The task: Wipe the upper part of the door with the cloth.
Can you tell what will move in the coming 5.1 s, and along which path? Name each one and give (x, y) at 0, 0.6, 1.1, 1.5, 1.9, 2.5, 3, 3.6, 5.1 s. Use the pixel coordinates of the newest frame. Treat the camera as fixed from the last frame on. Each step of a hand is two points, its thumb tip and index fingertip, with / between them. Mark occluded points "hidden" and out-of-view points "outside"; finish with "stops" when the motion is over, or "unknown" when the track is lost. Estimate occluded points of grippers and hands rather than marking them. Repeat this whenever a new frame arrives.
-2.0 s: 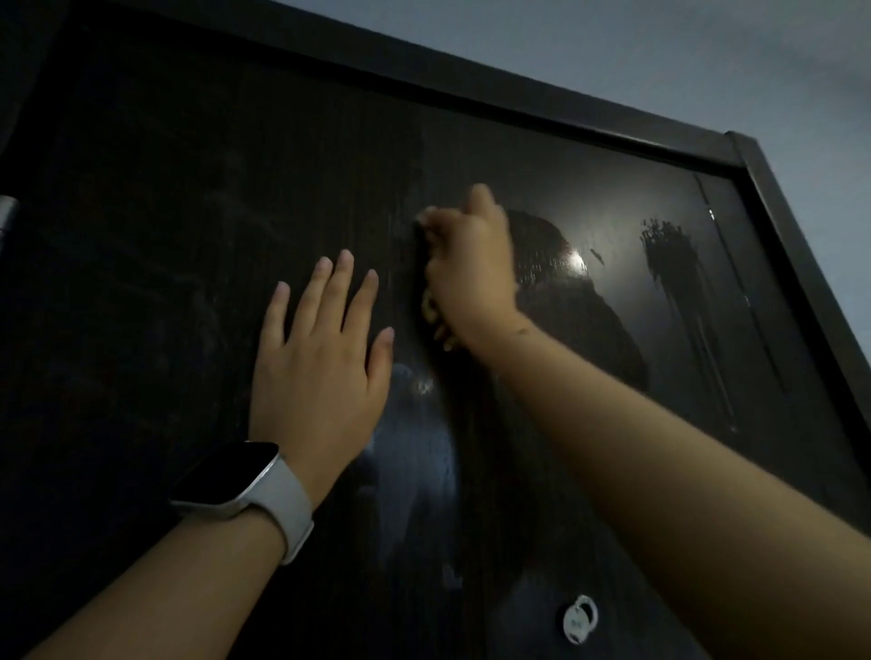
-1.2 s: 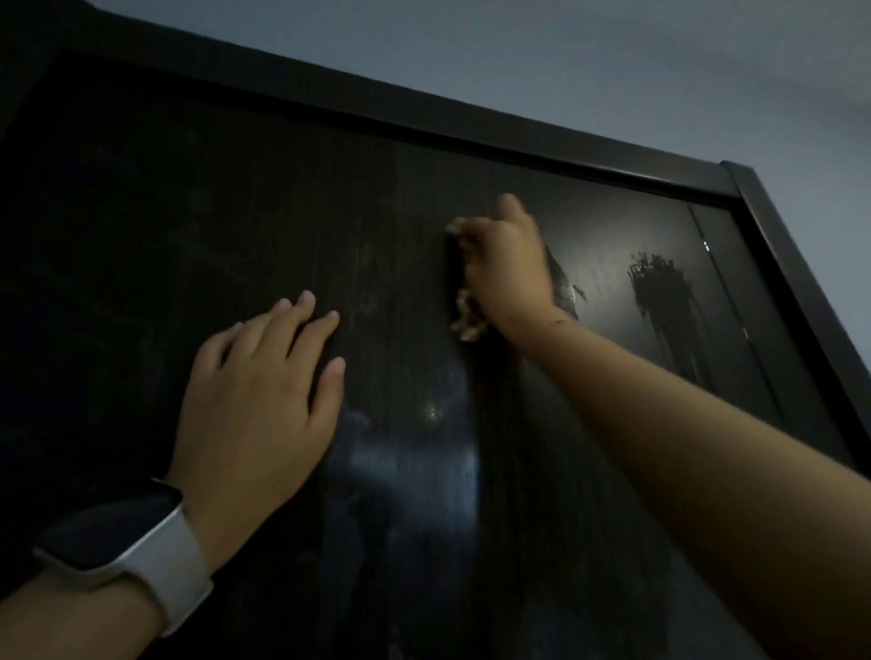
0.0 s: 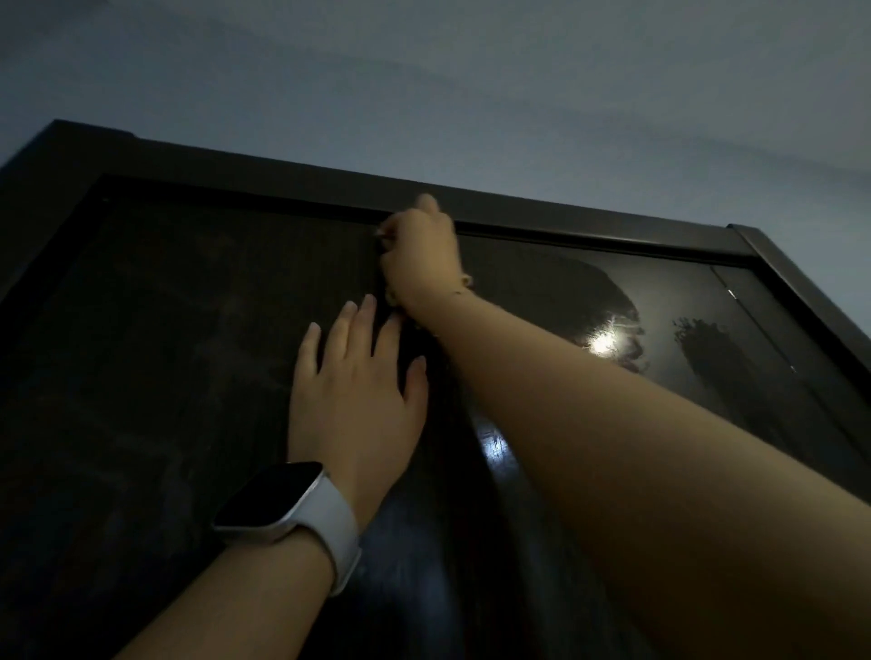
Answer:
green and beige checkered cloth: (389, 279) (534, 300) (546, 334) (672, 317) (697, 313) (700, 314) (834, 398) (795, 360) outside
left hand: (420, 352)/(397, 303) (413, 350)/(387, 308) (518, 348)/(496, 288) (673, 352)/(638, 307) (680, 355)/(642, 310) (679, 355)/(640, 311) (676, 358)/(637, 315) (677, 359)/(635, 315) (738, 417)/(695, 366)
right hand: (390, 249)/(385, 226) (533, 253)/(524, 248) (557, 272)/(539, 260) (688, 273)/(673, 264) (704, 282)/(699, 274) (703, 269)/(688, 264) (811, 360)/(790, 342) (761, 306)/(742, 299) outside

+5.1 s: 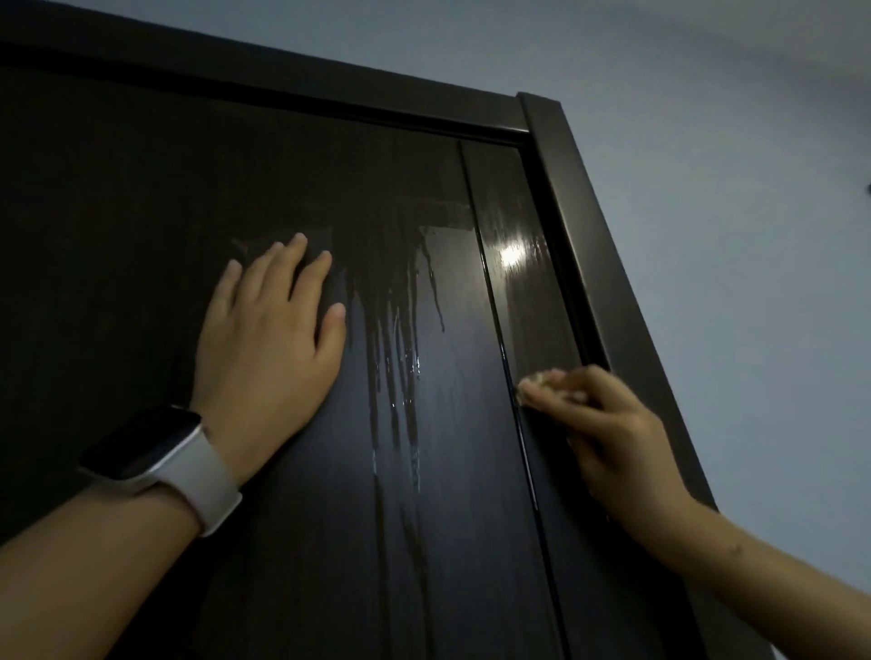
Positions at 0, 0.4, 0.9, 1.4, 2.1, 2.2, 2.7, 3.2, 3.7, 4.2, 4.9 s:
green and beige checkered cloth: (565, 395) (530, 321) (571, 464) (486, 321) (452, 310) (462, 421) (448, 425) (423, 370) (411, 362) (375, 369) (372, 292)
left hand: (336, 303)/(318, 246) (347, 327)/(325, 270) (347, 327)/(325, 271) (345, 328)/(323, 273) (347, 328)/(327, 272) (345, 328)/(325, 272) (339, 324)/(327, 270) (239, 317)/(234, 248) (160, 354)/(147, 291) (157, 353)/(137, 287) (151, 355)/(132, 293)
right hand: (558, 428)/(528, 384) (507, 258)/(486, 243) (535, 384)/(507, 358) (453, 248)/(439, 231) (426, 229)/(409, 218) (419, 320)/(399, 307) (408, 325)/(384, 307) (391, 272)/(377, 259) (395, 275)/(375, 255) (332, 275)/(318, 257) (362, 217)/(344, 194)

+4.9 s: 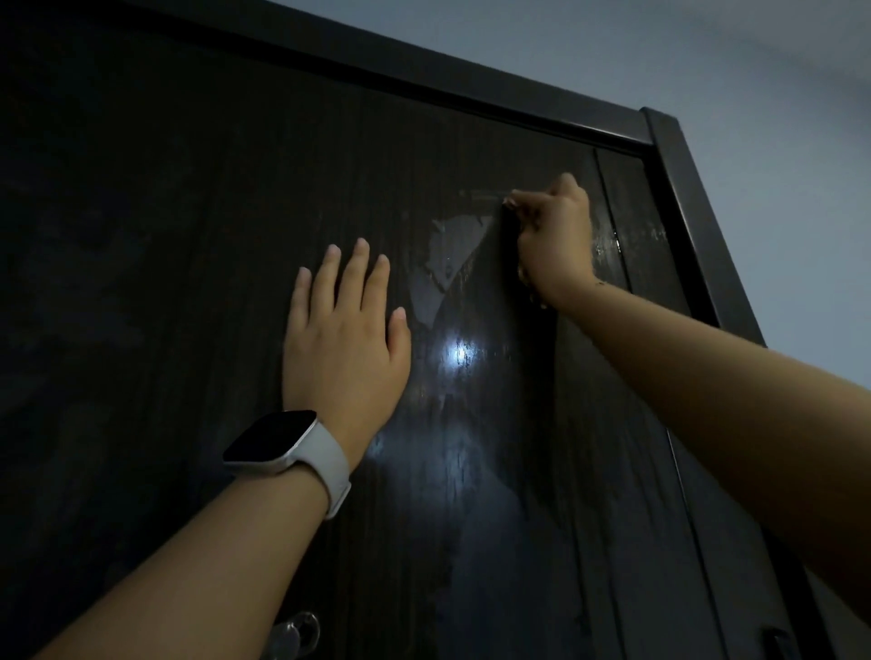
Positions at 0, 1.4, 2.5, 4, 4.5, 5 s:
green and beige checkered cloth: (525, 276) (448, 309) (659, 584) (721, 492) (725, 440) (705, 380)
left hand: (397, 308)/(373, 258) (384, 307)/(373, 260) (503, 524)/(488, 438) (681, 538)/(637, 451) stops
right hand: (532, 211)/(514, 190) (437, 316)/(408, 301) (622, 464)/(588, 443) (744, 517)/(711, 490) (742, 463)/(708, 433) (681, 306)/(668, 293)

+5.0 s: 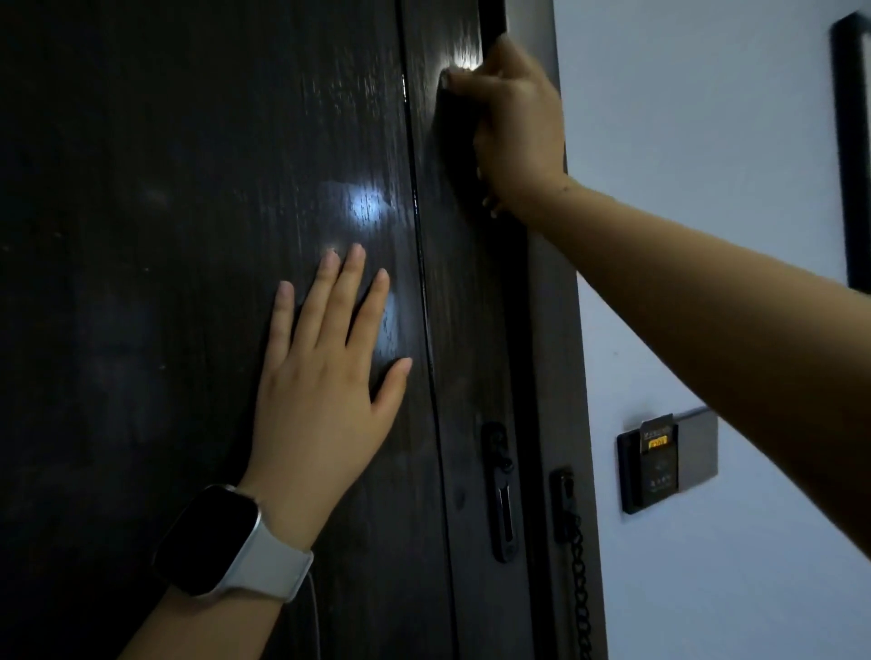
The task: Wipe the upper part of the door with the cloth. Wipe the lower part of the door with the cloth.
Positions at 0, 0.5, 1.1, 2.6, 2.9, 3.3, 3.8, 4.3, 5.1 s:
green and beige checkered cloth: (489, 195) (474, 267) (461, 427) outside outside outside outside outside (276, 622)
left hand: (403, 355)/(374, 270) (404, 356)/(375, 269) (392, 356)/(386, 286) outside outside outside outside outside (324, 631)/(267, 604)
right hand: (461, 92)/(453, 74) (488, 281)/(457, 259) (480, 452)/(436, 415) outside outside outside outside outside (469, 549)/(450, 504)

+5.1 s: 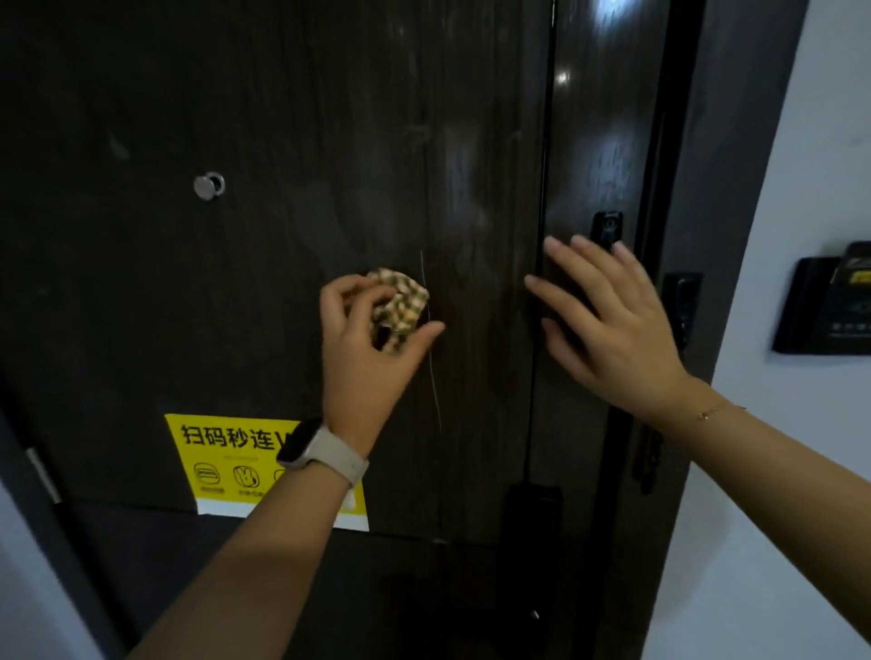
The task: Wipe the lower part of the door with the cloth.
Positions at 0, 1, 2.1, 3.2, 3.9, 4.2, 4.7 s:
green and beige checkered cloth: (399, 308) (425, 307) (430, 415) (479, 270) (517, 265) (505, 428) (576, 323)
left hand: (427, 324)/(395, 296) (424, 292)/(421, 295) (433, 391)/(426, 393) (483, 242)/(476, 242) (522, 233)/(515, 230) (513, 404)/(507, 404) (575, 297)/(575, 298)
right hand: (548, 311)/(537, 269) (544, 308)/(547, 249) (569, 393)/(557, 349) (613, 333)/(607, 285) (639, 354)/(669, 298) (646, 363)/(688, 302) (648, 368)/(686, 311)

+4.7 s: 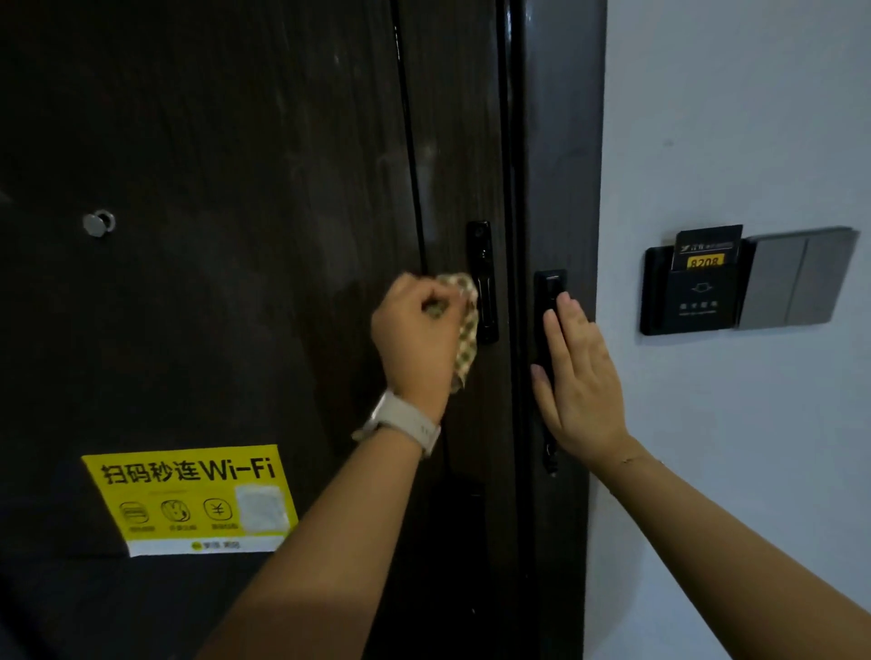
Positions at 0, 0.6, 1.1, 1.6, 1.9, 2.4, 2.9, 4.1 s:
green and beige checkered cloth: (461, 324) (497, 392) (491, 491) (225, 312) (230, 336) (243, 326) (307, 467) (325, 521)
left hand: (459, 299)/(456, 300) (498, 370)/(497, 371) (491, 472)/(491, 475) (224, 286)/(205, 277) (231, 309)/(217, 305) (243, 301)/(228, 297) (318, 455)/(304, 457) (328, 519)/(321, 517)
right hand: (535, 359)/(554, 303) (547, 365)/(557, 307) (538, 415)/(553, 351) (345, 379)/(320, 339) (332, 368)/(331, 317) (329, 369)/(332, 316) (377, 441)/(374, 386) (449, 553)/(460, 502)

